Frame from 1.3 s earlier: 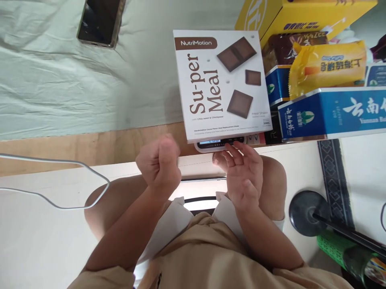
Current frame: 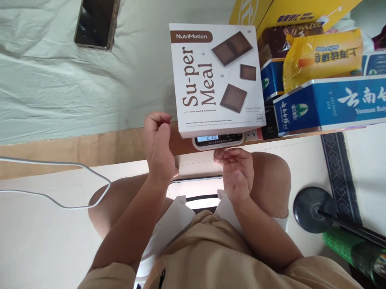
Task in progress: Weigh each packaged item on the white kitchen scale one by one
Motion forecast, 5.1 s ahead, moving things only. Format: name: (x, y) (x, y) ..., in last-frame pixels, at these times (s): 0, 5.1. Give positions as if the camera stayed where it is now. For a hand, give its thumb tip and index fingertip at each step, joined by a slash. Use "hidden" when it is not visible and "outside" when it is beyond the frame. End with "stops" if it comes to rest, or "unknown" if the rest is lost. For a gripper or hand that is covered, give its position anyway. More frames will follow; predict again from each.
blue Yunnan Baiyao toothpaste box: (335, 104) (192, 113)
left hand: (167, 119)/(171, 122) (181, 202)/(129, 181)

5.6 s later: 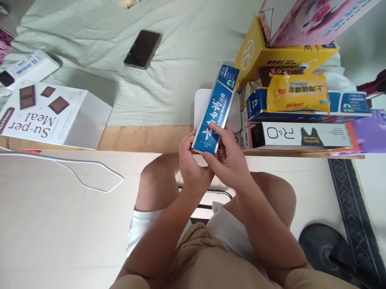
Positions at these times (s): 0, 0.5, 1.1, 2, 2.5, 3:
blue Yunnan Baiyao toothpaste box: (216, 109) (218, 100) (218, 100) (218, 100) (215, 101) (177, 90)
left hand: (223, 155)/(196, 138) (188, 127)/(191, 98) (172, 125)/(184, 113) (178, 127)/(189, 115) (192, 136)/(199, 108) (128, 121)/(148, 109)
right hand: (201, 153)/(205, 126) (212, 169)/(213, 141) (199, 171)/(207, 136) (207, 174)/(210, 139) unknown

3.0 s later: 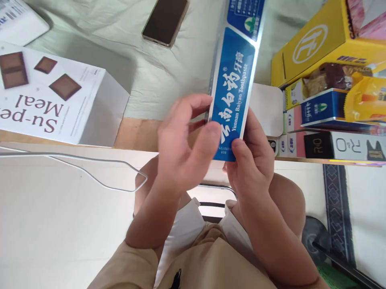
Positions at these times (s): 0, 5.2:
blue Yunnan Baiyao toothpaste box: (236, 80) (165, 131)
silver R&O charcoal toothpaste box: (356, 147) (371, 141)
left hand: (223, 124)/(221, 105) (340, 190)/(349, 145)

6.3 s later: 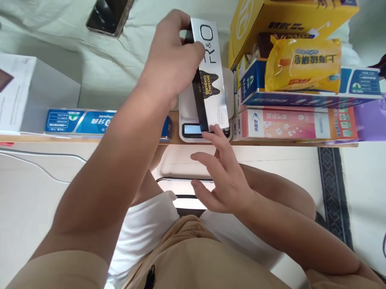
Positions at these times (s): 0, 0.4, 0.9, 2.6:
silver R&O charcoal toothpaste box: (208, 76) (212, 84) (212, 84) (66, 98)
left hand: (177, 29)/(198, 31) (191, 82)/(201, 53) (198, 84)/(200, 67) outside
right hand: (195, 178)/(189, 160) (202, 179)/(200, 165) (181, 181)/(175, 177) (115, 132)/(98, 134)

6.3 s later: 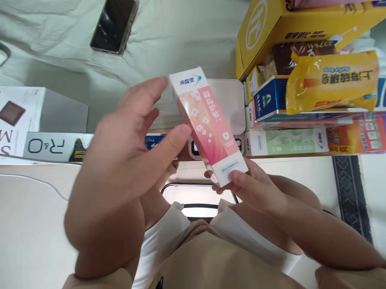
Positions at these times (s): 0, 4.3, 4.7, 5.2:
pink floral toothpaste box: (208, 126) (78, 144) (77, 143) (73, 140)
left hand: (185, 129)/(181, 76) outside outside unknown
right hand: (226, 173)/(211, 166) (116, 178)/(86, 133) (125, 178)/(91, 132) unknown

